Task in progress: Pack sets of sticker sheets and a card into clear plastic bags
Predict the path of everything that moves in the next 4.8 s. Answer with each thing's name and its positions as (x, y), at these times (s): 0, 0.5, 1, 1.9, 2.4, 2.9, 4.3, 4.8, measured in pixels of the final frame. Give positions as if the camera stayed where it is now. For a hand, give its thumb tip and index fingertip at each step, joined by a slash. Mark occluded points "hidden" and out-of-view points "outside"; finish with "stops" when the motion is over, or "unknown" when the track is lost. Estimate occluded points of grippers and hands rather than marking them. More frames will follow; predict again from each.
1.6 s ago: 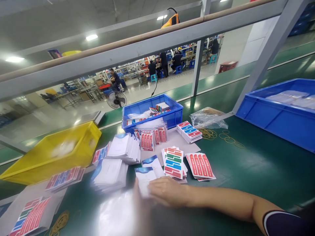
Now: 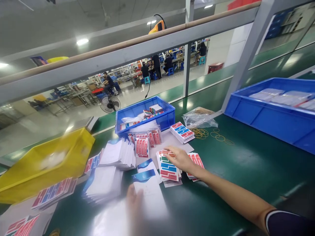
white card with blue header: (150, 195) (152, 190) (151, 190) (171, 195) (173, 196) hidden hidden (173, 197)
multicolour sticker sheet: (168, 165) (168, 166) (169, 190) (160, 193) (161, 192) hidden hidden hidden
red sticker sheet: (196, 163) (196, 163) (196, 163) (191, 166) (193, 164) (166, 187) (176, 214) (180, 216)
clear plastic bag: (111, 222) (111, 222) (111, 222) (111, 222) (111, 222) (111, 222) (118, 225) (119, 224)
left hand: (142, 188)/(138, 185) (142, 185)/(140, 183) (143, 183)/(146, 181) (156, 185)/(151, 181) (157, 184)/(151, 181) (158, 185)/(156, 182) (127, 232)/(130, 234) (127, 227)/outside
right hand: (165, 155)/(164, 152) (174, 154)/(177, 154) (170, 164)/(174, 166) (197, 181)/(193, 165) (196, 172)/(200, 172) (172, 213)/(164, 203) (179, 216)/(176, 222) (179, 202)/(175, 179)

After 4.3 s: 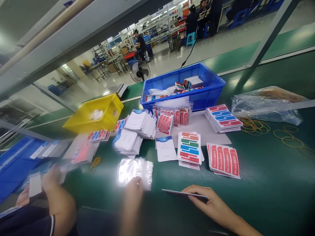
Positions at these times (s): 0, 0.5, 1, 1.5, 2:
white card with blue header: hidden (187, 178) (178, 188) (180, 188) (183, 193)
red sticker sheet: (186, 193) (189, 197) (192, 210) (192, 210) (190, 216)
clear plastic bag: (135, 173) (136, 173) (173, 177) (175, 178) (174, 181)
left hand: (140, 181)/(142, 182) (141, 179)/(138, 185) (184, 200)/(182, 208) (182, 200)/(185, 203) (172, 194)/(172, 202)
right hand: (189, 195)/(184, 197) (192, 185)/(194, 164) (186, 196)/(184, 200) (188, 198)/(188, 205) (188, 203)/(190, 210)

